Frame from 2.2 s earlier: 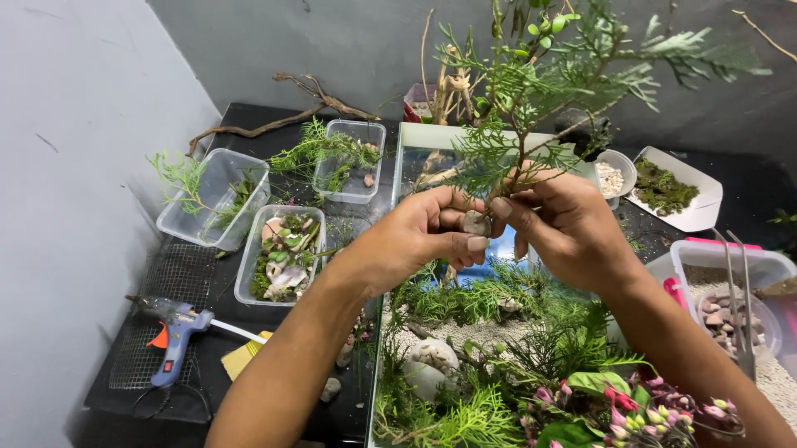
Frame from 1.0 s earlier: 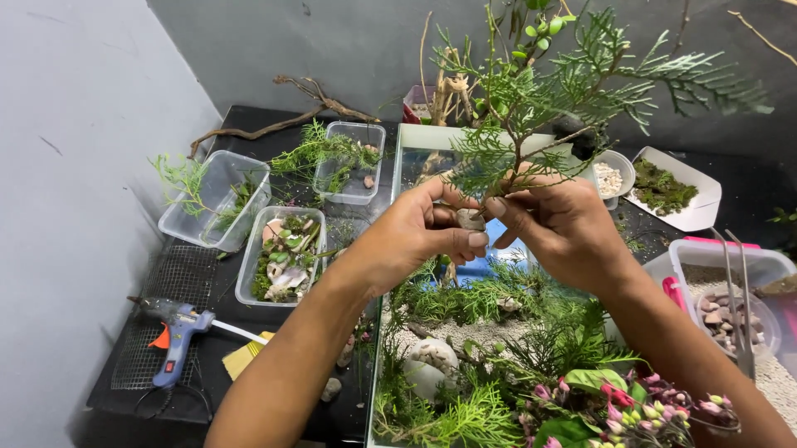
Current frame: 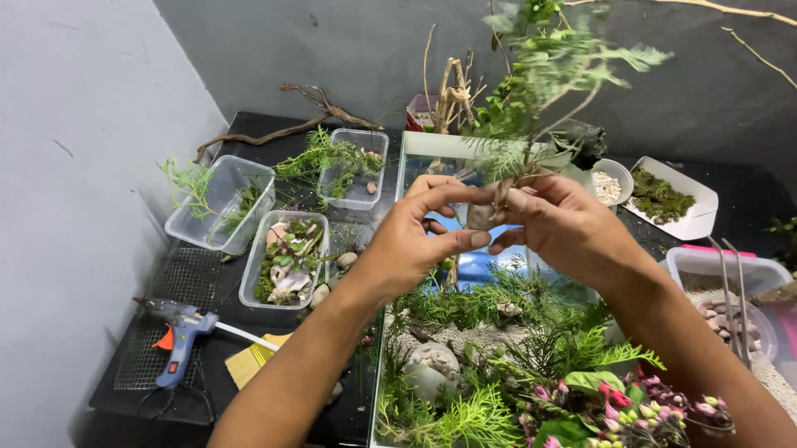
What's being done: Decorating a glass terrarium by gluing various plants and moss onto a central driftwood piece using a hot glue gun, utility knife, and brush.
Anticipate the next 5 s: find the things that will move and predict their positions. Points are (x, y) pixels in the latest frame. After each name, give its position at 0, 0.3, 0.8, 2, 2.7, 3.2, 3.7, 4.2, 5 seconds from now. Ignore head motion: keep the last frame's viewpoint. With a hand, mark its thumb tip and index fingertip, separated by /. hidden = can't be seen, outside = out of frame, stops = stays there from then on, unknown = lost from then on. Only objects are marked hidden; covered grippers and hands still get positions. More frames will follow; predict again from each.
green conifer sprig: (538, 106) (532, 103) (514, 112) (561, 122) (568, 114) (565, 116) (562, 115) (532, 131) (535, 136)
small gray stone: (481, 217) (480, 217) (488, 231) (510, 208) (514, 189) (508, 196) (506, 198) (494, 215) (494, 218)
blue hot glue gun: (183, 325) (183, 325) (183, 325) (183, 325) (184, 323) (177, 325) (221, 303) (389, 325) (414, 299)
left hand: (490, 239)/(486, 191) (490, 239)/(485, 191) (501, 238)/(494, 193) (402, 233)/(391, 209) (191, 348)/(147, 345) (184, 352)/(147, 341) (216, 346)/(181, 304) (358, 311)/(354, 299) (394, 276)/(373, 287)
right hand: (511, 196)/(488, 194) (506, 203)/(488, 206) (492, 204)/(479, 207) (510, 186)/(501, 185) (526, 172)/(507, 173) (516, 180)/(491, 177) (513, 185)/(486, 181) (500, 196)/(483, 209) (496, 199)/(487, 215)

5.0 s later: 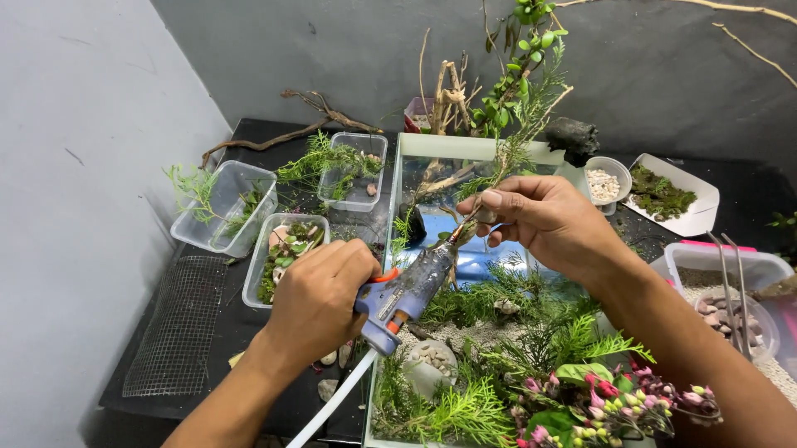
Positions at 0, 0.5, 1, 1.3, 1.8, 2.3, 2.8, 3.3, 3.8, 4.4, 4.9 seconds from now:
green conifer sprig: (523, 134) (525, 132) (527, 132) (529, 129) (524, 120) (489, 120) (475, 119) (497, 113) (498, 115) (505, 111) (521, 107)
small gray stone: (486, 215) (487, 215) (487, 214) (488, 210) (488, 198) (452, 218) (443, 226) (424, 230) (424, 236) (434, 235) (443, 231)
blue hot glue gun: (405, 294) (408, 292) (408, 289) (404, 283) (366, 182) (376, 172) (367, 180) (336, 179) (338, 180) (337, 187) (318, 241)
left hand: (388, 273)/(368, 284) (393, 269)/(368, 285) (388, 270)/(369, 283) (380, 275)/(377, 268) (406, 221)/(387, 199) (432, 229)/(385, 135) (433, 237)/(377, 128) (412, 237)/(361, 131) (409, 241)/(363, 132) (404, 232)/(391, 187) (354, 277)/(359, 279)
right hand: (487, 197)/(479, 213) (488, 195)/(475, 210) (489, 194)/(476, 210) (494, 191)/(478, 204) (502, 182)/(474, 186) (468, 208)/(441, 210) (462, 212)/(436, 206) (484, 222)/(451, 224) (486, 223)/(448, 216) (496, 220)/(468, 220) (509, 221)/(479, 217)

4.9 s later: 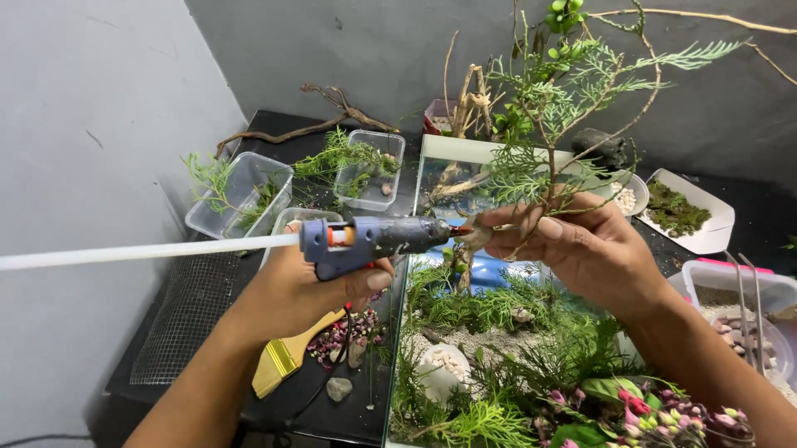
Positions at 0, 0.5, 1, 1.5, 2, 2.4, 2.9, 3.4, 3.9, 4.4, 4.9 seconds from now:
green conifer sprig: (567, 115) (571, 115) (567, 116) (567, 116) (568, 116) (569, 116) (567, 118) (592, 103) (599, 102) (593, 106) (587, 108)
small gray stone: (476, 235) (478, 234) (478, 240) (478, 241) (479, 241) (478, 241) (473, 240) (485, 222) (486, 219) (485, 221) (482, 229)
blue hot glue gun: (364, 239) (365, 235) (371, 232) (372, 234) (372, 234) (370, 231) (367, 234) (251, 246) (191, 301) (195, 308) (204, 308)
left hand: (384, 276)/(387, 278) (386, 271)/(366, 286) (390, 268)/(369, 283) (391, 271)/(386, 272) (391, 269)/(379, 274) (387, 268)/(370, 280) (385, 271)/(383, 273) (264, 280)/(224, 197) (201, 337)/(149, 294) (203, 333)/(154, 296) (432, 288)/(410, 220)
right hand: (545, 229)/(513, 224) (548, 229)/(514, 224) (546, 233)/(512, 220) (545, 231)/(508, 222) (545, 231)/(507, 221) (545, 231)/(508, 221) (540, 235)/(502, 226) (562, 223)/(524, 208) (567, 220)/(529, 207) (563, 222)/(528, 209) (559, 228)/(523, 213)

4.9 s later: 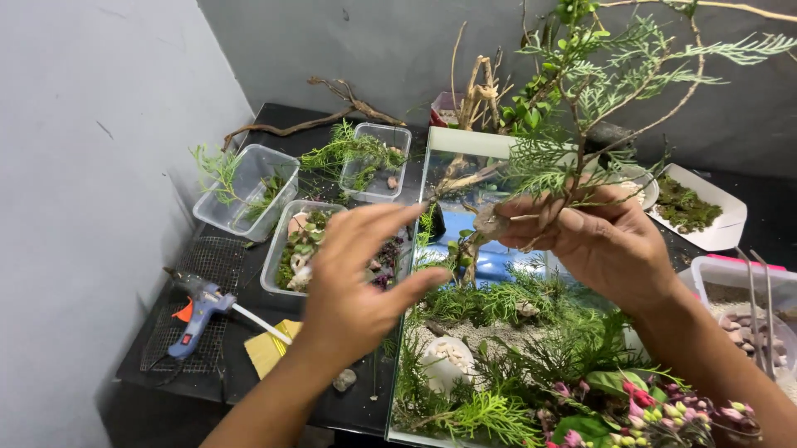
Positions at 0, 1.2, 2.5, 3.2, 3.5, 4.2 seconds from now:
green conifer sprig: (598, 100) (621, 117) (622, 133) (617, 142) (612, 147) (613, 153)
small gray stone: (489, 221) (512, 248) (511, 245) (507, 243) stops
left hand: (439, 280)/(418, 213) (521, 274)/(511, 228) (521, 271)/(507, 230) (514, 268)/(502, 227) (514, 267)/(501, 231) (516, 269)/(500, 233)
right hand: (567, 222)/(531, 206) (555, 219)/(544, 213) (550, 230)/(541, 213) (547, 230)/(539, 220) (543, 228)/(539, 227) (541, 234)/(541, 229)

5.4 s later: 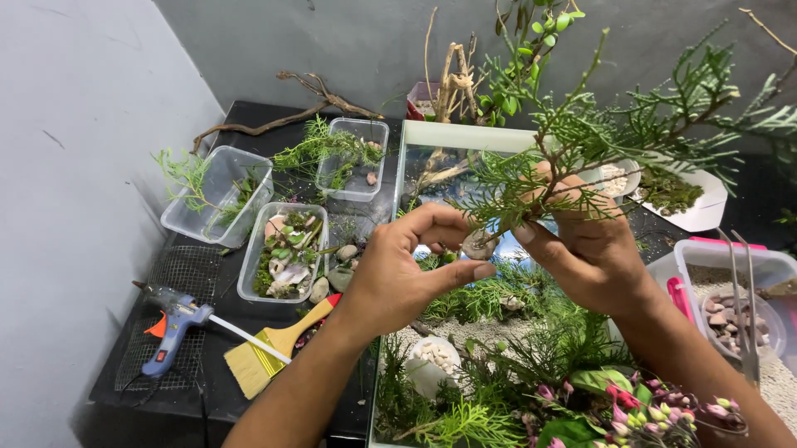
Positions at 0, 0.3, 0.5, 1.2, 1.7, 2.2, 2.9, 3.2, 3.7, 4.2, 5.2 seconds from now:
green conifer sprig: (590, 139) (591, 138) (590, 130) (589, 127) (590, 127) (586, 120) (579, 126) stops
left hand: (490, 271)/(472, 234) (489, 272)/(473, 233) (488, 272)/(473, 232) (486, 271)/(469, 234) (486, 268)/(471, 231) (490, 269)/(480, 232) (493, 281)/(477, 208) (495, 272)/(497, 222) (492, 273)/(498, 228) (491, 272)/(498, 228) (497, 287)/(471, 191)
right hand: (524, 230)/(514, 203) (524, 231)/(516, 207) (521, 227)/(517, 221) (518, 225)/(515, 219) (520, 224)/(518, 221) (522, 223)/(513, 216) (518, 223)/(516, 215) (516, 224)/(511, 211) (516, 231)/(510, 218) (518, 224)/(514, 218) (520, 221)/(518, 218)

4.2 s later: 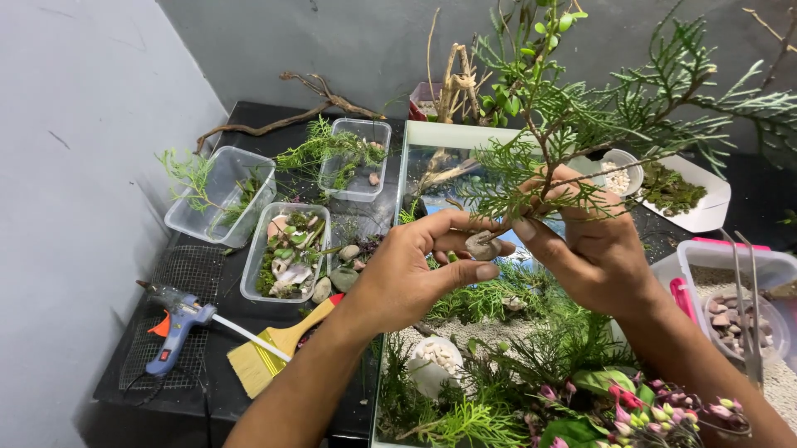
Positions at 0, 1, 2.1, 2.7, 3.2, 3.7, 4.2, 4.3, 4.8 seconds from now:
green conifer sprig: (583, 127) (584, 124) (575, 105) (579, 103) (584, 105) (571, 107) stops
small gray stone: (483, 246) (488, 244) (492, 226) (493, 227) (494, 231) stops
blue hot glue gun: (183, 311) (183, 311) (183, 310) (142, 301) (210, 296) (387, 243) (398, 236) stops
left hand: (496, 272)/(502, 228) (502, 287)/(475, 191) (204, 333)/(159, 303) (159, 317)/(108, 291) (235, 319)/(199, 273) (372, 261)/(368, 229) (395, 251)/(384, 220) (394, 251)/(385, 219) (393, 255)/(389, 213)
right hand: (522, 224)/(518, 218) (524, 221)/(522, 218) (522, 203)/(512, 197) (524, 201)/(514, 195) (525, 207)/(515, 198) (521, 210)/(512, 202) (519, 209)/(513, 211) (519, 207)/(518, 213) (520, 204)/(519, 215)

